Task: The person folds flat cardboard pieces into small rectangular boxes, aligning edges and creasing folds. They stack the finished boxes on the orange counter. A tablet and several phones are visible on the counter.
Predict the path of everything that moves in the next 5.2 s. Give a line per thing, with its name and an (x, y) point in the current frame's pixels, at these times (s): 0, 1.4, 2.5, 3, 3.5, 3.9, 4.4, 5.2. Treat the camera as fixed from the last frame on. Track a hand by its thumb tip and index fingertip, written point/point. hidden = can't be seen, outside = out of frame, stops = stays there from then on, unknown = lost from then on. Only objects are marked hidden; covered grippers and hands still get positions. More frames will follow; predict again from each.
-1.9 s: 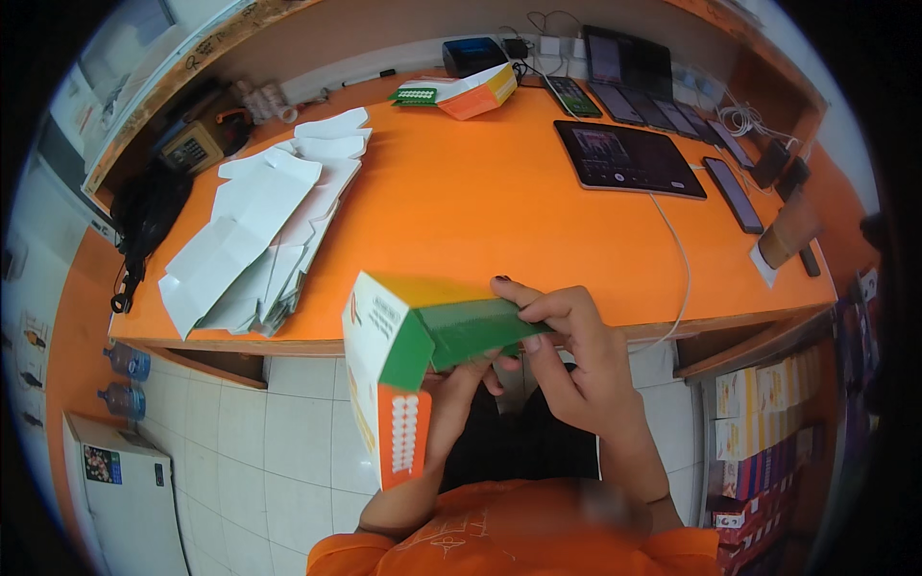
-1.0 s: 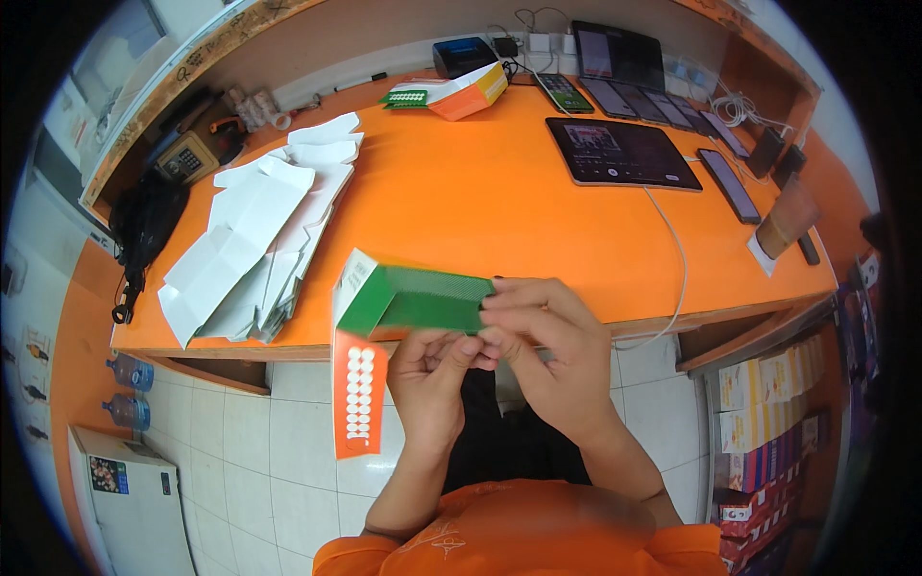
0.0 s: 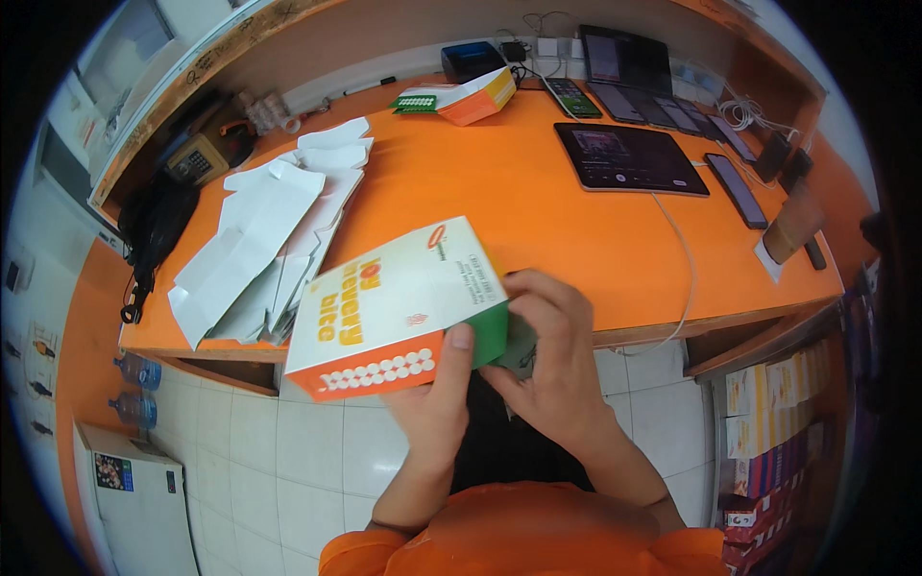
printed cardboard clamshell box: (406, 310) (416, 301) (454, 285) (509, 380) (503, 366) (490, 369) (480, 300) (562, 349)
left hand: (460, 323)/(418, 291) (482, 350)/(478, 310) (507, 357)/(519, 329) (439, 332)/(449, 301) (430, 296)/(436, 296) (451, 318)/(450, 343) (371, 167)/(393, 191) (524, 243)/(534, 268)
right hand: (498, 353)/(505, 298) (505, 329)/(513, 307) (496, 367)/(521, 283) (541, 351)/(528, 287) (522, 308)/(529, 275) (537, 325)/(539, 336) (526, 330)/(508, 262) (635, 310)/(572, 285)

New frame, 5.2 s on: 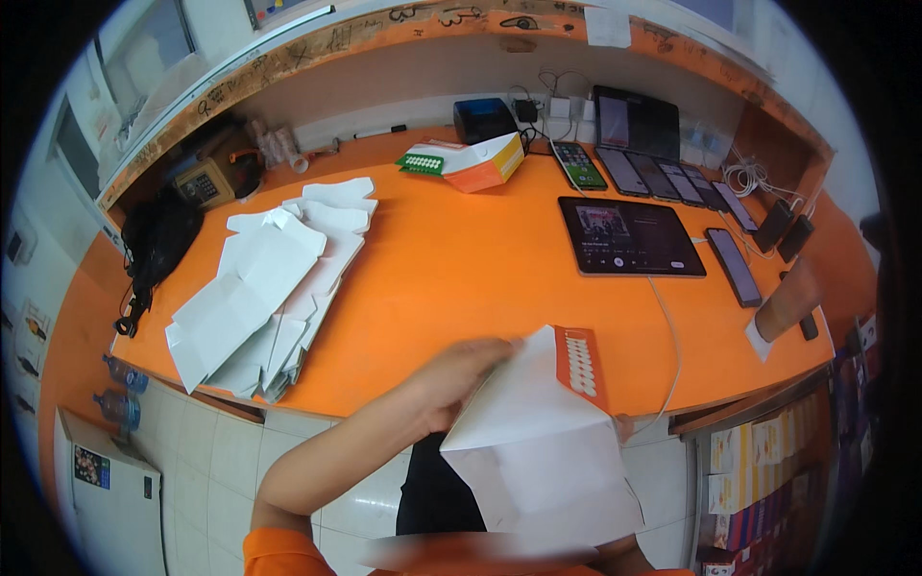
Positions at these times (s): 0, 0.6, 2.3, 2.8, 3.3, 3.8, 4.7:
printed cardboard clamshell box: (540, 439) (522, 528) (507, 230) (493, 266) (485, 265) (487, 264) (468, 171)
printed cardboard clamshell box: (467, 163) (474, 167) hidden hidden hidden hidden (472, 234)
left hand: (514, 334)/(523, 355) (500, 214)/(486, 223) (478, 166)/(484, 176) (448, 160)/(450, 172) (466, 161)/(469, 163) (487, 176)/(482, 180) (466, 241)/(472, 236)
right hand: (614, 410)/(556, 381) (602, 515)/(549, 504) (556, 165)/(573, 140) (510, 180)/(518, 153) (498, 199)/(511, 167) (510, 196)/(525, 188) (491, 246)/(485, 220)

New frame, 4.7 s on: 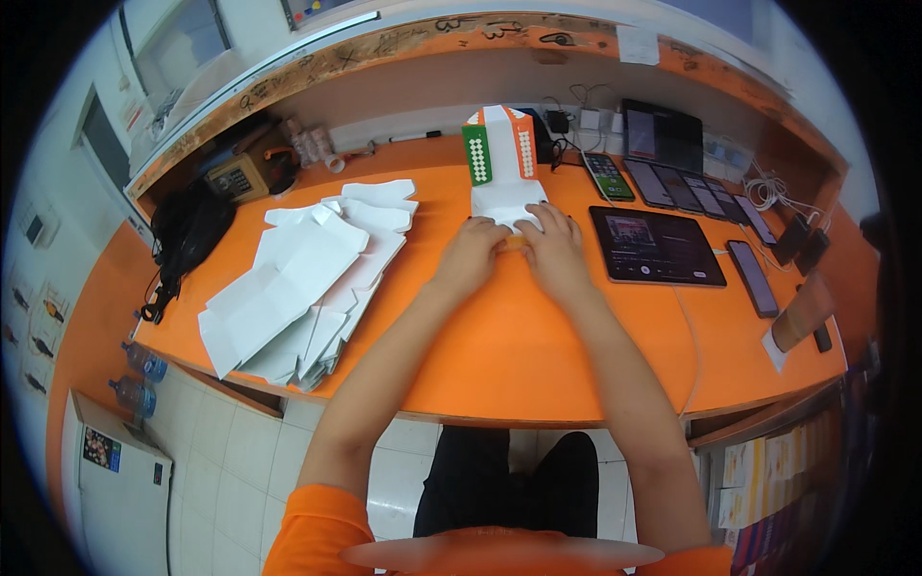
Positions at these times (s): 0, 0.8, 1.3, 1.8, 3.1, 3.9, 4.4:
printed cardboard clamshell box: (504, 179) (526, 226) (521, 221) (502, 155) (524, 178) (540, 187) (540, 187)
printed cardboard clamshell box: (507, 239) (506, 257) (506, 269) (510, 198) (505, 234) (538, 232) (538, 232)
printed cardboard box blank: (282, 282) (282, 282) (282, 282) (282, 282) (282, 282) (298, 277) (405, 281)
left hand: (501, 245)/(507, 240) (492, 241)/(495, 244) (491, 257)/(492, 257) (493, 200)/(501, 192) (469, 145)/(463, 138) (303, 280)/(294, 292) (412, 359)/(435, 346)
right hand: (525, 251)/(519, 226) (565, 198)/(567, 209) (537, 201)/(548, 170) (555, 219)/(556, 201) (543, 235)/(536, 234) (575, 228)/(552, 226) (649, 317)/(562, 260)

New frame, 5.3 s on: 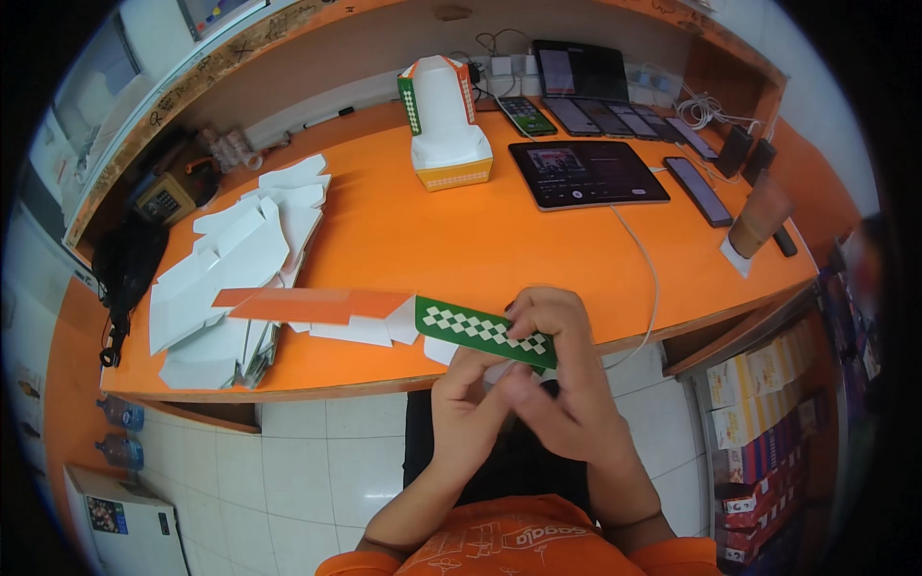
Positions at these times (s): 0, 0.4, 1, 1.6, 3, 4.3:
printed cardboard box blank: (396, 320) (398, 327) (382, 317) (376, 323) (405, 401) (479, 406)
left hand: (517, 373)/(514, 345) (523, 374)/(526, 351) (508, 369)/(496, 338) (467, 353)/(461, 347) (498, 386)/(469, 341) (484, 355)/(466, 333)
right hand: (510, 368)/(522, 332) (549, 349)/(553, 339) (526, 385)/(533, 372) (491, 430)/(481, 349) (496, 410)/(493, 395) (505, 331)/(508, 321)

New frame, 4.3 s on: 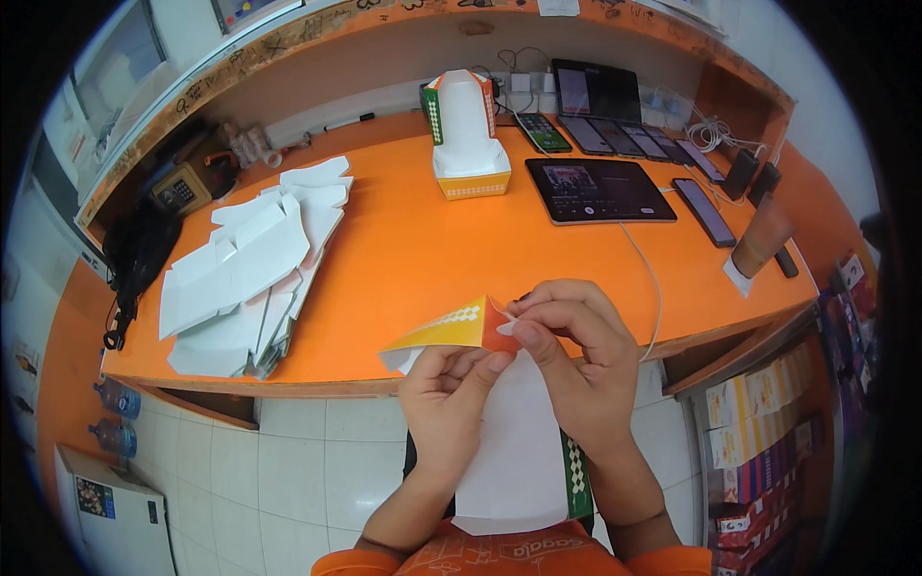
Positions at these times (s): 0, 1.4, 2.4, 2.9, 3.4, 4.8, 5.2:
printed cardboard box blank: (497, 396) (391, 332) (432, 335) (432, 373) (417, 372) (427, 351) (424, 379)
left hand: (498, 355)/(481, 334) (450, 391)/(444, 343) (506, 352)/(509, 338) (516, 361)/(518, 341) (509, 371)/(494, 348) (464, 341)/(444, 318) (471, 348)/(448, 323)
right hand: (520, 330)/(523, 322) (520, 441)/(537, 346) (547, 347)/(552, 332) (534, 349)/(535, 344) (519, 365)/(519, 361) (545, 346)/(544, 322) (515, 343)/(513, 330)

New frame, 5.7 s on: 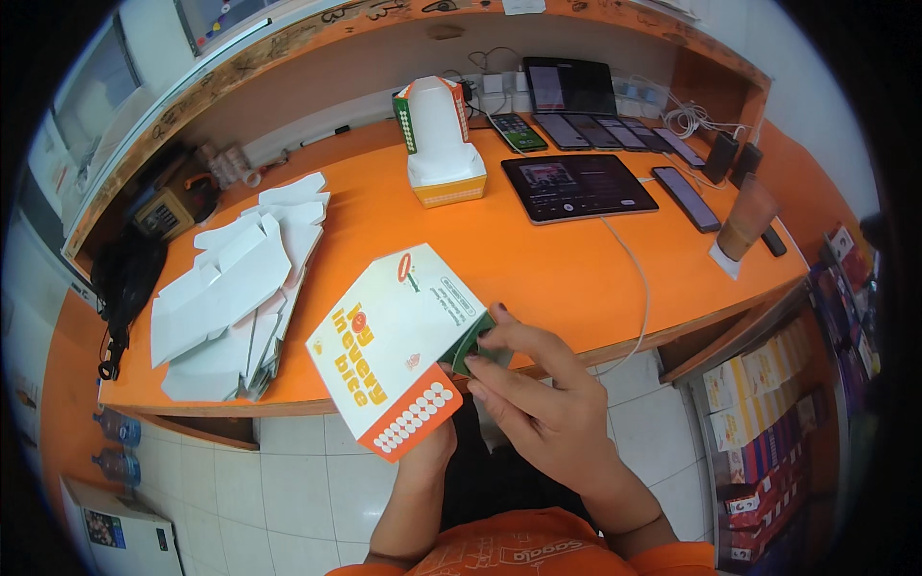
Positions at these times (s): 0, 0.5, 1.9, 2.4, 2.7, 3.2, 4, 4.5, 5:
printed cardboard box blank: (403, 346) (394, 365) (402, 339) (410, 350) (398, 339) (472, 432) (466, 399) (440, 376) (414, 363)
left hand: (454, 360)/(427, 333) (474, 387)/(451, 352) (453, 350)/(443, 338) (449, 355)/(443, 340) (449, 367)/(448, 346) (369, 333)/(409, 318) (408, 329)/(404, 330) (314, 305)/(324, 331) (258, 326)/(281, 324)
right hand: (483, 383)/(483, 366) (488, 368)/(507, 337) (486, 353)/(487, 332) (475, 365)/(477, 341) (470, 384)/(484, 353) (494, 377)/(501, 330) (517, 325)/(511, 315) (509, 359)/(516, 312) (522, 426)/(478, 321)

